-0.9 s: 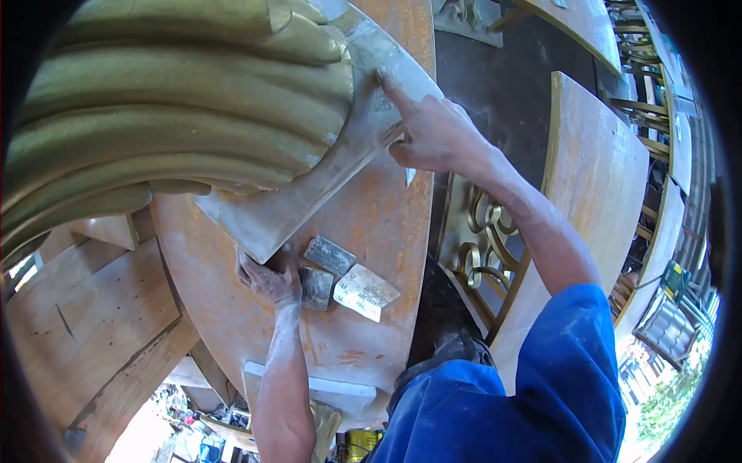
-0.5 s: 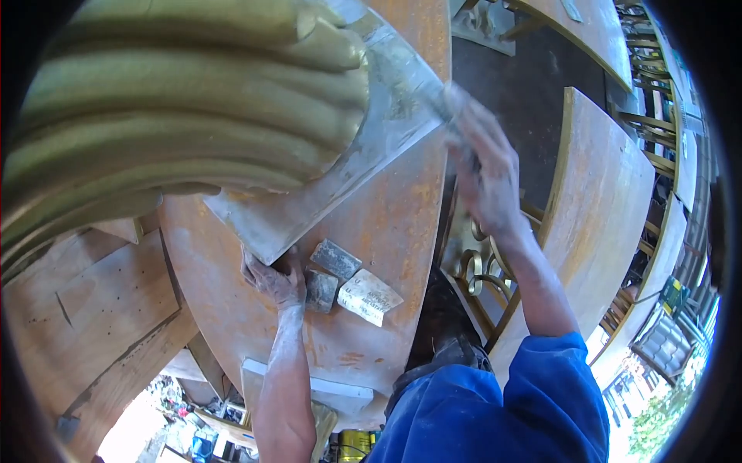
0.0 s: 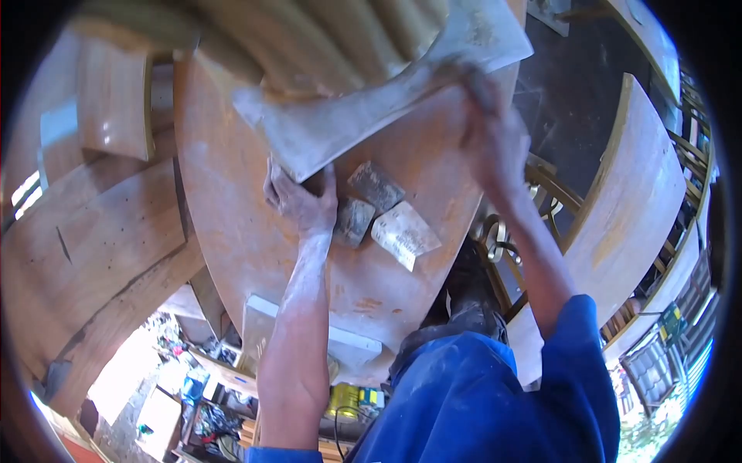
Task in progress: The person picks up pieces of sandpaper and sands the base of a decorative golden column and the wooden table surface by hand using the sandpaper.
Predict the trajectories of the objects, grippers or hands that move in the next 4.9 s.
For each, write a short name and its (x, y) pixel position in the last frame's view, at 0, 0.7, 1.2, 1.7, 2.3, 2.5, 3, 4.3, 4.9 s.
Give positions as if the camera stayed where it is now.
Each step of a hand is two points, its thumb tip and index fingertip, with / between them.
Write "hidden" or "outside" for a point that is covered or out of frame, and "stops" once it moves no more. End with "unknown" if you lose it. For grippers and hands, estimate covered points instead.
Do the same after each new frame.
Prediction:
folded piece of worn sandpaper: (457, 72) (423, 95) (324, 136) (365, 106) (350, 53) (335, 77) (324, 74) (321, 71) (330, 88)
right hand: (470, 113)/(464, 69) (397, 148)/(387, 101) (350, 182)/(326, 129) (398, 120)/(369, 95) (326, 93)/(340, 87) (324, 87)/(329, 85) (310, 83)/(320, 85) (294, 86)/(310, 90) (323, 96)/(335, 102)

